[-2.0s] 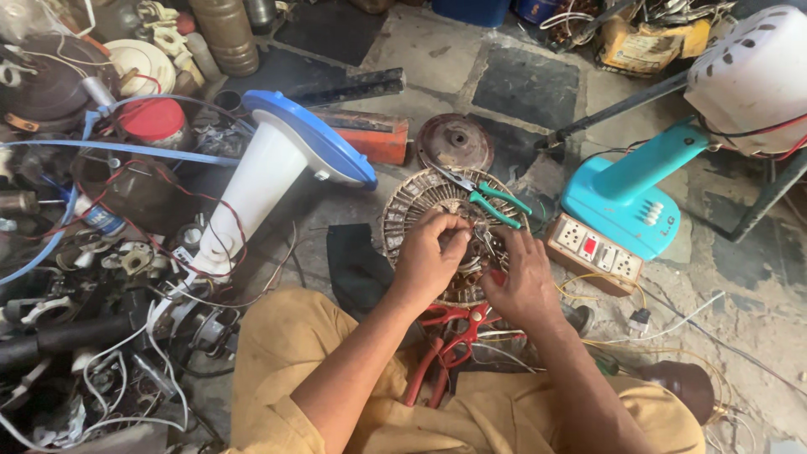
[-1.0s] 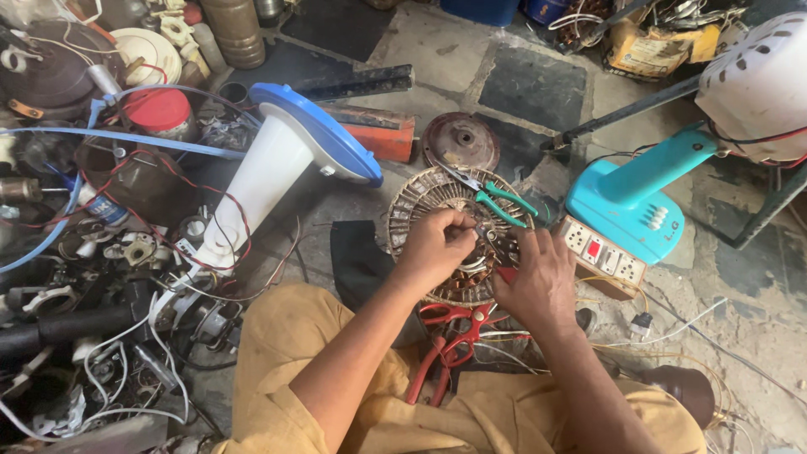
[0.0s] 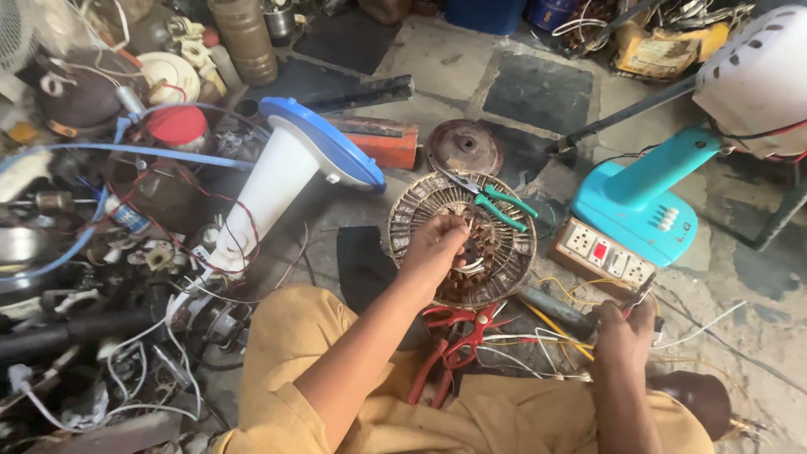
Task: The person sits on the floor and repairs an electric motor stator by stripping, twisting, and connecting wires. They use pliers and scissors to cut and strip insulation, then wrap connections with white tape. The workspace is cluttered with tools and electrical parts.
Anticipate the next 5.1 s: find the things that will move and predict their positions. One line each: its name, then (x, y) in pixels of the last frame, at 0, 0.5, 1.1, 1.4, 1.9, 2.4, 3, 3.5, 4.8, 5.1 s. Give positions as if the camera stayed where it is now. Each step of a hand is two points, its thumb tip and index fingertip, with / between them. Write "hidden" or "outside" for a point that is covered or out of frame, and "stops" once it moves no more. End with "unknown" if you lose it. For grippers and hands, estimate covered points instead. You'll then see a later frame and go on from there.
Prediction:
red scissors: (464, 328) (464, 328) (464, 328) (464, 328) (464, 328) (464, 328) (464, 328) (464, 328) (444, 432) (451, 428)
small red wire stripper: (634, 300) (573, 303) (510, 360) (504, 357) (525, 349) (532, 354) (539, 359) stops
yellow test wire leads: (570, 293) (570, 293) (570, 293) (570, 293) (570, 293) (571, 314) (567, 320) (601, 331) (645, 316) (627, 326)
left hand: (466, 230)/(466, 228) (447, 226)/(448, 215) (507, 335)/(499, 332) (502, 337)/(493, 336) (458, 328)/(446, 320) (453, 356)/(453, 338) (481, 363)/(484, 358) (470, 341)/(480, 307) (410, 431)/(416, 409) (445, 337)/(437, 331)
right hand: (609, 301)/(625, 294) (563, 309)/(585, 298) (510, 365)/(519, 318) (509, 365)/(511, 317) (522, 348)/(528, 312) (548, 368)/(559, 351) (569, 322)/(556, 314) (627, 327)/(615, 315) (672, 316)/(665, 301) (659, 313)/(641, 297)

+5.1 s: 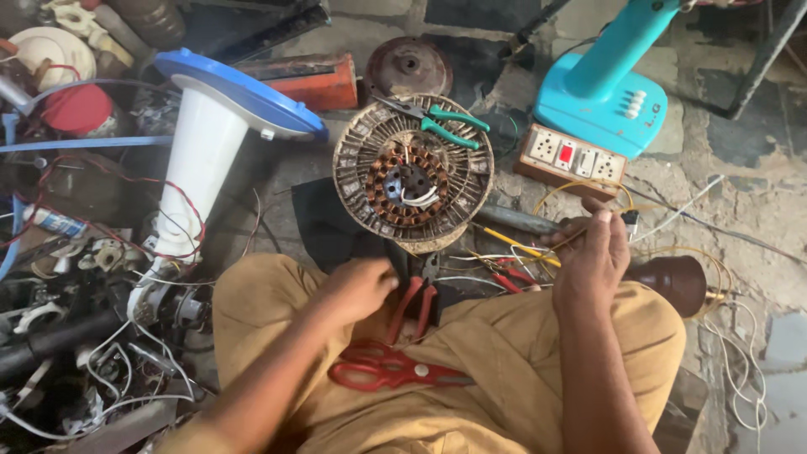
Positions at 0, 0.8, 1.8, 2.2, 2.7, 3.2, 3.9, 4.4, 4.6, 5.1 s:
yellow test wire leads: (574, 235) (404, 232) (395, 238) (352, 224) (310, 208) (329, 198) (340, 191) (384, 227) (398, 234) (368, 187)
left hand: (395, 280)/(388, 275) (372, 292)/(376, 281) (391, 263)/(397, 238) (362, 241)/(380, 227) (311, 210)/(322, 206) (328, 213)/(330, 200) (338, 205)/(334, 193) (380, 247)/(373, 243) (378, 247)/(378, 243) (337, 214)/(343, 189)
right hand: (604, 214)/(587, 200) (416, 269)/(404, 276) (409, 306)/(404, 305) (417, 314)/(413, 308) (644, 222)/(654, 215) (658, 185)/(664, 181) (648, 175)/(646, 173) (403, 248)/(386, 243) (448, 230)/(433, 232) (489, 157)/(495, 157)

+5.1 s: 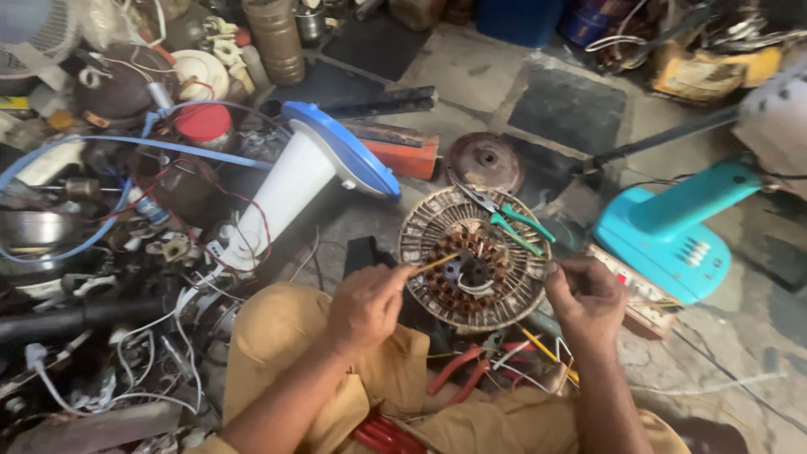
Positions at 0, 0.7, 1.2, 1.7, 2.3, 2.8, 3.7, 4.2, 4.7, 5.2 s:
yellow test wire leads: (431, 266) (452, 269) (451, 272) (450, 274) (451, 273) (452, 273) (461, 291) (432, 271) (407, 294) (417, 296)
left hand: (397, 284)/(410, 264) (424, 288)/(434, 268) (423, 290)/(433, 271) (424, 289)/(434, 272) (422, 290)/(431, 274) (423, 290)/(432, 273) (429, 306)/(443, 283) (412, 297)/(421, 271) (393, 320)/(395, 298) (398, 325)/(401, 301)
right hand: (552, 267)/(558, 267) (549, 281)/(551, 277) (547, 282)/(551, 279) (543, 282)/(547, 279) (543, 281)/(546, 279) (542, 283)/(545, 278) (540, 283)/(543, 279) (542, 282)/(545, 277) (537, 294)/(542, 293) (549, 287)/(551, 283)

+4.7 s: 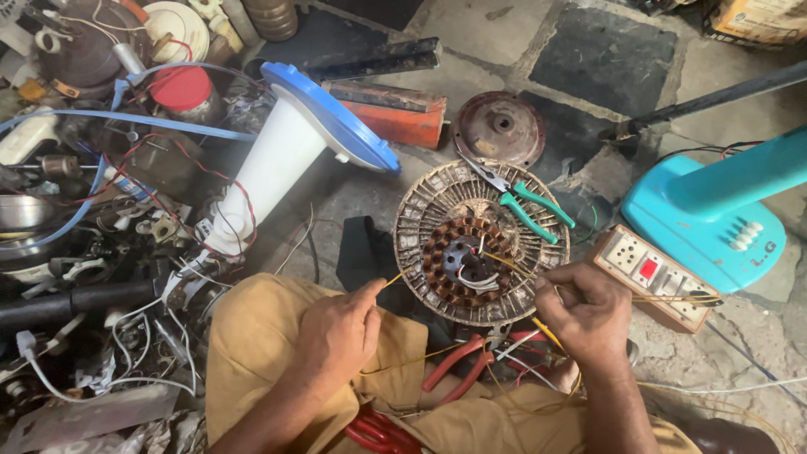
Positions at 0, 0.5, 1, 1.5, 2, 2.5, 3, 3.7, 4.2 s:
yellow test wire leads: (393, 280) (403, 284) (398, 273) (439, 266) (439, 265) (439, 264) (438, 266) (418, 272) (416, 266)
left hand: (377, 309)/(381, 284) (381, 315)/(387, 288) (376, 306)/(384, 277) (404, 303)/(417, 273) (404, 301)/(418, 270) (404, 301)/(417, 270) (404, 303)/(416, 271) (387, 296)/(398, 271) (386, 291)/(395, 268)
right hand: (543, 284)/(550, 283) (557, 279)/(560, 273) (555, 276)/(560, 270) (557, 292)/(559, 291) (561, 293)/(561, 290) (562, 294)/(560, 291) (561, 295)/(560, 292) (555, 295)/(555, 292) (554, 295)/(554, 292)

